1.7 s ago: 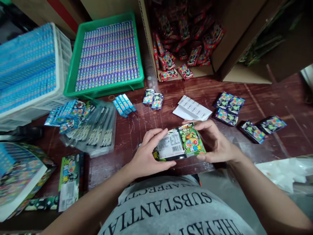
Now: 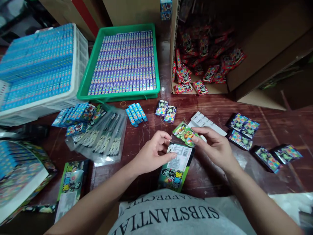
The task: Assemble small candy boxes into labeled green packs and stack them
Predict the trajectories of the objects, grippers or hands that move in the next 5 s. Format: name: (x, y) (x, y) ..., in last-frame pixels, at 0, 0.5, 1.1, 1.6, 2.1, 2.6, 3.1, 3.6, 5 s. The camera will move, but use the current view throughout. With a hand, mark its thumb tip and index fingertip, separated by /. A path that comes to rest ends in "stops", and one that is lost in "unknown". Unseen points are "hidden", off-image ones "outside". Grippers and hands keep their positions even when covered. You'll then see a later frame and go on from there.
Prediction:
green labeled candy pack: (176, 165) (172, 164) (168, 166) (171, 165) (185, 164) (186, 164) (182, 169) (163, 141) (181, 176)
small green candy box: (186, 134) (172, 141) hidden hidden hidden hidden hidden hidden hidden
left hand: (176, 156)/(171, 142) (171, 155)/(165, 141) (163, 144)/(163, 138) (170, 143)/(168, 143) (201, 143)/(199, 143) (200, 142)/(201, 142) (193, 152)/(193, 146) (145, 145)/(136, 126) (182, 156)/(181, 155)
right hand: (196, 139)/(194, 130) (186, 156)/(180, 141) (182, 150)/(181, 137) (181, 144)/(180, 147) (211, 118)/(208, 117) (219, 135)/(213, 127) (202, 150)/(208, 127) (201, 157)/(224, 134) (195, 154)/(203, 131)

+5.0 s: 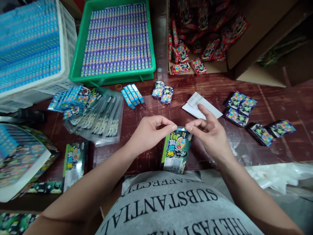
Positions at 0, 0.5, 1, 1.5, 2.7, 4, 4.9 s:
green labeled candy pack: (177, 150) (176, 154) (102, 160) (65, 165) stops
small blue candy box: hidden hidden hidden (37, 116) (136, 139) stops
small purple candy box: (167, 95) (167, 95) (167, 95) (167, 95) (167, 129) hidden (167, 132)
small purple candy box: (158, 89) (158, 89) (158, 89) (158, 89) (163, 101) (154, 97) (154, 97)
small red candy box: (180, 69) (180, 69) (180, 69) (180, 69) (180, 69) (188, 123) (181, 135)
small green candy box: hidden hidden hidden hidden hidden (223, 128) (192, 139)
left hand: (176, 129)/(175, 129) (176, 136)/(177, 134) (76, 142)/(79, 136) (59, 125)/(58, 117) (161, 104)/(170, 85) (193, 123)/(193, 112) (161, 145)/(161, 112)
right hand: (189, 126)/(198, 106) (185, 137)/(186, 134) (126, 126)/(115, 112) (68, 108)/(69, 92) (171, 138)/(166, 113) (227, 130)/(233, 129) (206, 134)/(212, 127)

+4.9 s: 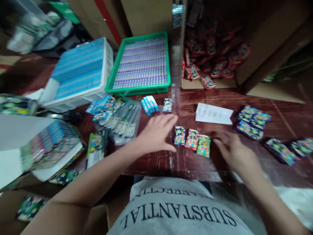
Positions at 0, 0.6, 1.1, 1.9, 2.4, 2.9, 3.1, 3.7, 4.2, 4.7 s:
green labeled candy pack: hidden (121, 118) (124, 120) (133, 141) (148, 154) (140, 152) (141, 154) (145, 144) (143, 152) (144, 155)
left hand: (171, 148)/(173, 118) (126, 122)/(121, 113) (128, 125)/(120, 114) (140, 149)/(128, 133) unknown
right hand: (215, 142)/(222, 136) (155, 141)/(153, 132) (132, 128)/(132, 120) (139, 135)/(140, 126) (145, 143)/(142, 131) (145, 135)/(148, 132) (148, 143)/(152, 144) (147, 134)/(150, 132) (150, 134)/(146, 131) (144, 133)/(148, 134)

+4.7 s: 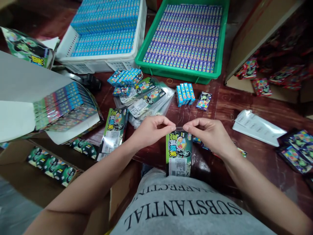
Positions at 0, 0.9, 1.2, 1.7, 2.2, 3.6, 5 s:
green labeled candy pack: (179, 153) (166, 154) (163, 139) (164, 141) (164, 141) (176, 139) (185, 137)
small blue candy box: (197, 140) (198, 132) (200, 139) (199, 145) (194, 145) hidden hidden
small purple candy box: hidden hidden hidden (212, 149) (206, 148) (209, 142) hidden
small green candy box: (242, 153) (242, 153) (242, 153) (242, 153) (242, 153) (242, 153) (248, 157)
left hand: (175, 129)/(174, 129) (161, 130)/(163, 130) (141, 127)/(143, 128) (146, 127)/(146, 129) (148, 127)/(149, 128) (159, 126)/(156, 128) (175, 119)/(171, 121)
right hand: (185, 128)/(185, 130) (196, 143)/(197, 126) (198, 150)/(207, 129) (199, 158)/(198, 137) (195, 158)/(191, 140) (204, 157)/(206, 129) (232, 166)/(229, 143)

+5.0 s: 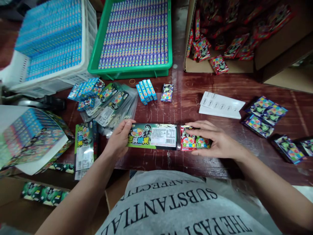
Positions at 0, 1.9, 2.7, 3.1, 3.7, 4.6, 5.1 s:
green labeled candy pack: (152, 136) hidden (183, 128) (172, 146) (169, 142) (189, 139) (190, 138)
small green candy box: (203, 141) (189, 131) hidden hidden hidden hidden hidden
right hand: (194, 152)/(186, 132) (194, 150)/(190, 123) (198, 116)/(207, 103) (189, 132)/(190, 122) (180, 123)/(179, 123) (210, 90)/(208, 85) (235, 87)/(232, 74)

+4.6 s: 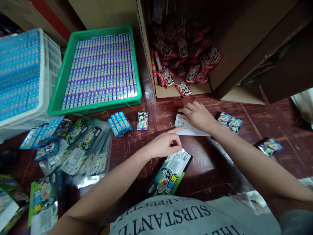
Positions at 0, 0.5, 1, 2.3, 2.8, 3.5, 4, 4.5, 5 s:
green labeled candy pack: (171, 172) (171, 172) (160, 179) (87, 224) outside hidden hidden hidden hidden
small purple candy box: (142, 121) (142, 121) (142, 121) (142, 121) (137, 128) (138, 123) (138, 123) (154, 121) (163, 130)
small red candy box: (183, 89) (183, 89) (183, 89) (183, 89) (183, 89) (180, 91) (179, 88) (185, 98) (192, 108)
small blue candy box: hidden hidden (127, 122) (127, 122) (127, 122) (124, 126) (138, 157) (144, 143) (144, 143)
left hand: (181, 149)/(181, 150) (177, 149)/(178, 150) (162, 159)/(162, 156) outside outside (128, 132)/(124, 111) (139, 159)/(141, 137) (153, 125)/(153, 117) (180, 106)/(181, 99)
right hand: (182, 116)/(180, 110) (196, 123)/(192, 110) (171, 158)/(170, 131) (112, 188)/(118, 174) (125, 150)/(117, 121) (176, 104)/(172, 87) (163, 128)/(154, 118) (180, 106)/(182, 89) (241, 79)/(251, 72)

